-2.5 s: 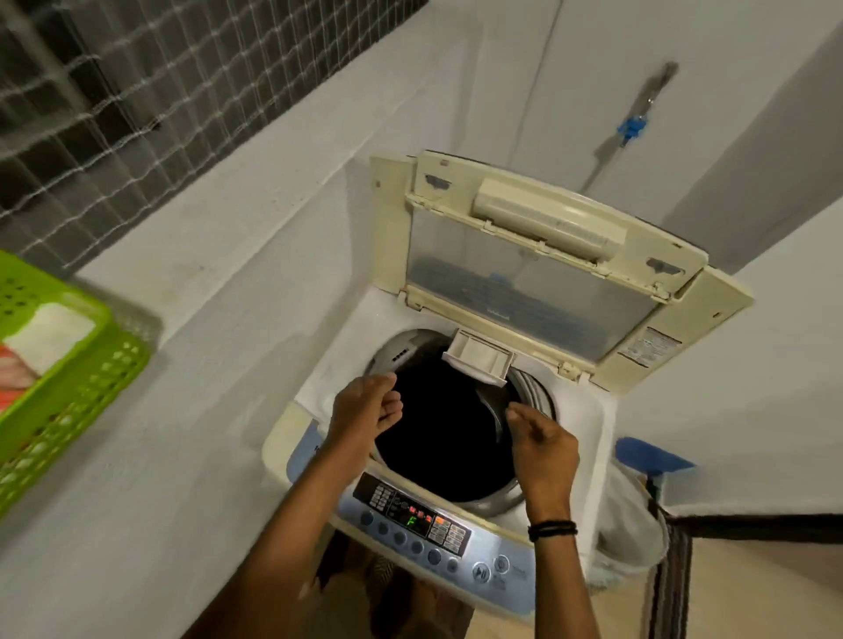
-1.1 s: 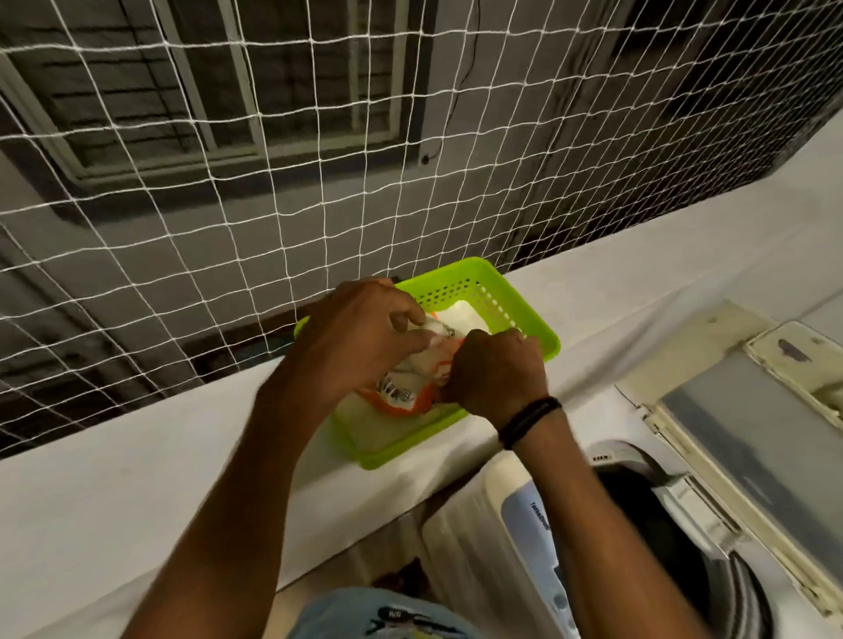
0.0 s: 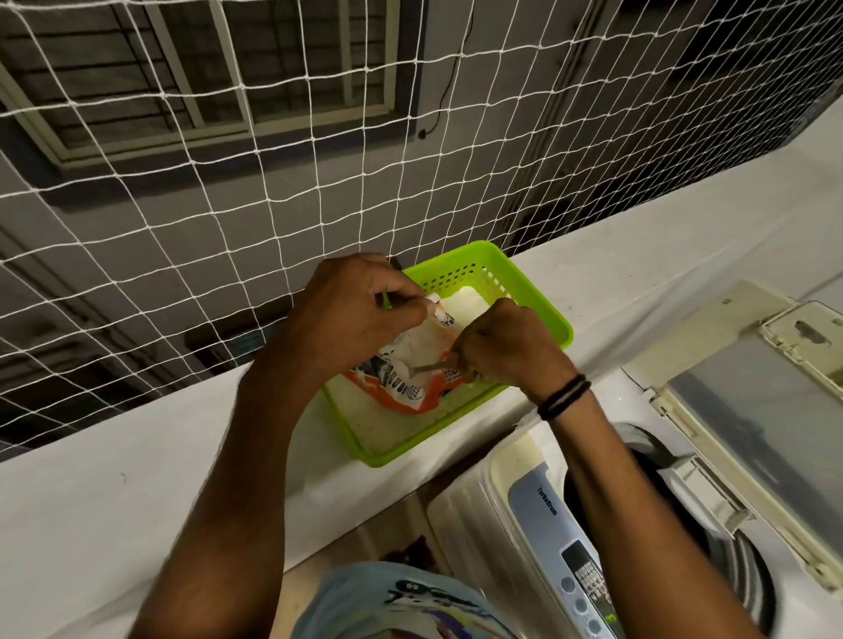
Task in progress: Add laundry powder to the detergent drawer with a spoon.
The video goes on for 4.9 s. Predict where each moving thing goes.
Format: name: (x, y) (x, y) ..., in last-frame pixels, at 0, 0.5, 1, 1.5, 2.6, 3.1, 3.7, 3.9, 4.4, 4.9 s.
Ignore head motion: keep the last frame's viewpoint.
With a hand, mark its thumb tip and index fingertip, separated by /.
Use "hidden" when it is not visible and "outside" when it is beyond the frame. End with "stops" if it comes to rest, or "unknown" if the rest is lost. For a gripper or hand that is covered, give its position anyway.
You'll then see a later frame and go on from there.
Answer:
metal spoon: (429, 368) (443, 357) (449, 357) (453, 359) (738, 493) (754, 521) (766, 490) (698, 413) (473, 361) (444, 357)
left hand: (434, 300)/(425, 302) (440, 302)/(430, 301) (437, 306)/(429, 300) (436, 310)/(428, 302) (648, 481)/(646, 453) (638, 480)/(637, 486) (633, 464)/(653, 462) (652, 429)/(655, 431) (392, 413)/(371, 393) (352, 397)/(345, 379)
right hand: (469, 348)/(468, 343) (494, 340)/(491, 353) (504, 351)/(488, 358) (504, 352)/(490, 361) (773, 552)/(768, 541) (773, 553)/(758, 545) (785, 533)/(800, 529) (739, 467)/(742, 456) (505, 347)/(487, 350) (463, 332)/(481, 328)

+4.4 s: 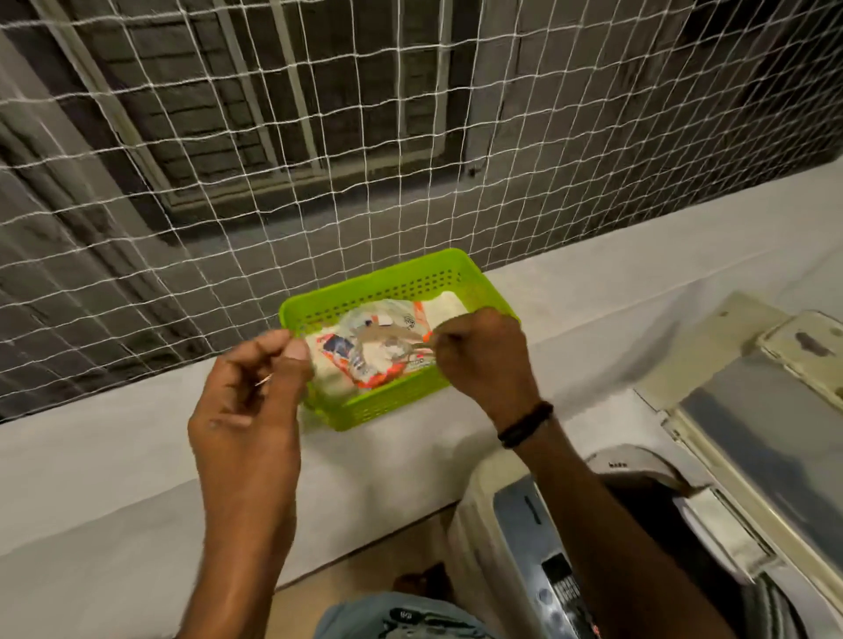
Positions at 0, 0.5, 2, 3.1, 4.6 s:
metal spoon: (416, 343) (408, 346) (418, 343) (804, 581) (750, 517)
left hand: (294, 347)/(287, 336) (285, 346)/(281, 332) (307, 333)/(302, 319) (688, 488)/(684, 488) (666, 449)/(674, 450)
right hand: (440, 330)/(435, 337) (423, 324)/(444, 323) (476, 339)/(463, 344) outside/(828, 615) (786, 557)/(778, 545)

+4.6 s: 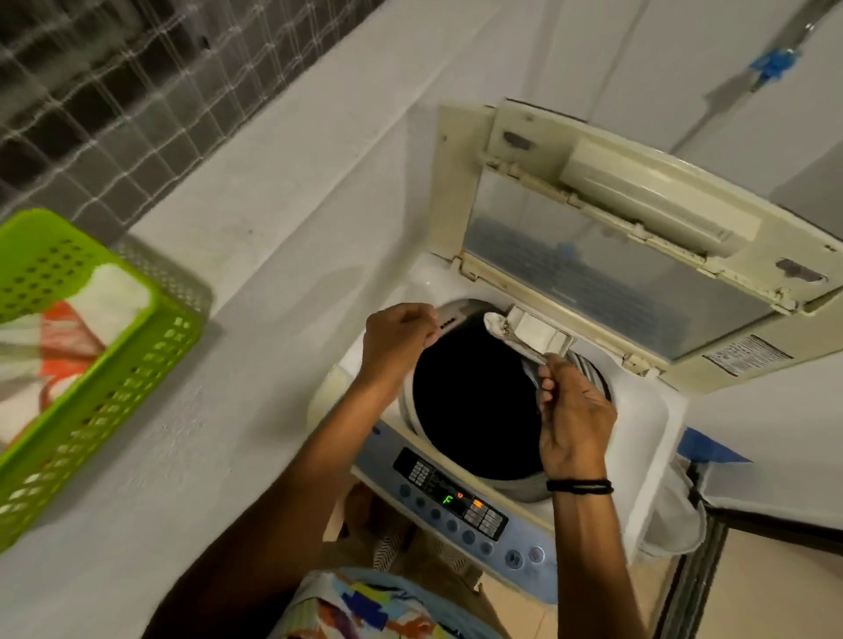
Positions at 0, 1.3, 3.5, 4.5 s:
metal spoon: (516, 341) outside (492, 377) (536, 344)
white and orange laundry powder packet: (55, 350) (92, 362) (115, 313) (115, 313)
left hand: (429, 320)/(436, 318) outside (138, 361)/(121, 308) (502, 328)/(505, 333)
right hand: (547, 361)/(540, 355) (2, 358)/(21, 345) (538, 395)/(530, 400) (550, 365)/(543, 358)

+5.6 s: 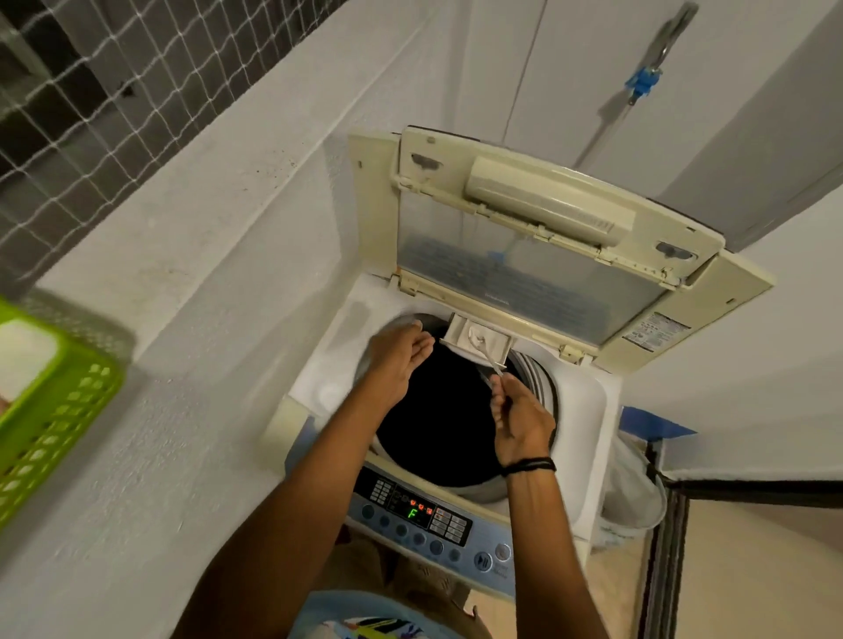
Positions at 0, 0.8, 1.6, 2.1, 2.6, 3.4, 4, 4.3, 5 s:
metal spoon: (487, 354) outside outside outside outside (485, 377) (505, 351) (485, 344) (502, 350)
white and orange laundry powder packet: (18, 361) (18, 361) (48, 411) (25, 420) outside outside stops
left hand: (418, 327)/(422, 327) outside outside outside outside (317, 377)/(326, 376) (444, 350)/(445, 357) (452, 342)/(453, 352) (449, 342)/(452, 347)
right hand: (503, 379)/(496, 375) outside outside outside outside (537, 406)/(527, 398) (526, 368)/(517, 368) (498, 364)/(497, 357) (517, 379)/(512, 376)

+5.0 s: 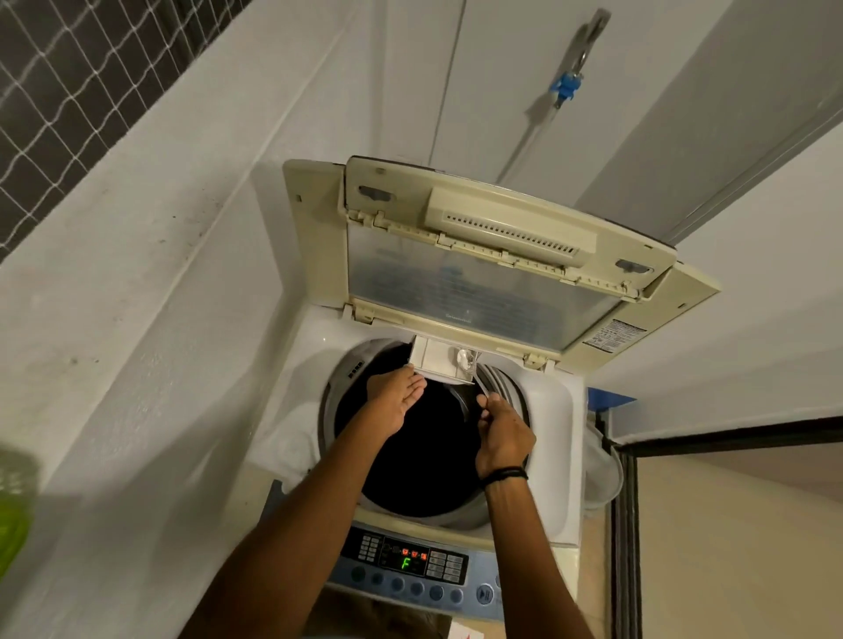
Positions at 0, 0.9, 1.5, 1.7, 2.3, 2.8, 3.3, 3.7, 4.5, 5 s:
metal spoon: (472, 373) outside outside outside outside outside outside (220, 486) (462, 365) (457, 362)
left hand: (415, 370)/(419, 374) outside unknown
right hand: (492, 400)/(486, 397) (29, 638)/outside outside outside outside outside outside (311, 453)/(293, 471) (485, 378)/(477, 378) (471, 378)/(467, 366)

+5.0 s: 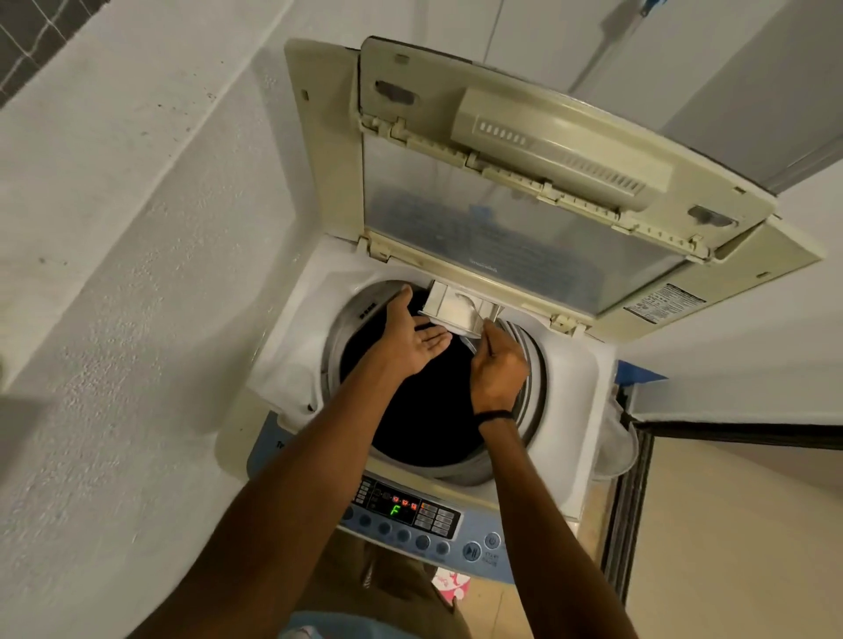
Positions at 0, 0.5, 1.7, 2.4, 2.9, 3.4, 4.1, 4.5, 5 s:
metal spoon: (476, 314) (463, 333) outside outside outside (315, 408) (490, 325) (480, 320) (478, 332)
left hand: (416, 285)/(442, 318) (353, 314)/(380, 328) unknown
right hand: (488, 333)/(486, 320) (491, 352)/(483, 347) outside outside outside (402, 421)/(386, 425) (510, 347)/(509, 339) (486, 365)/(493, 338) (494, 363)/(494, 356)

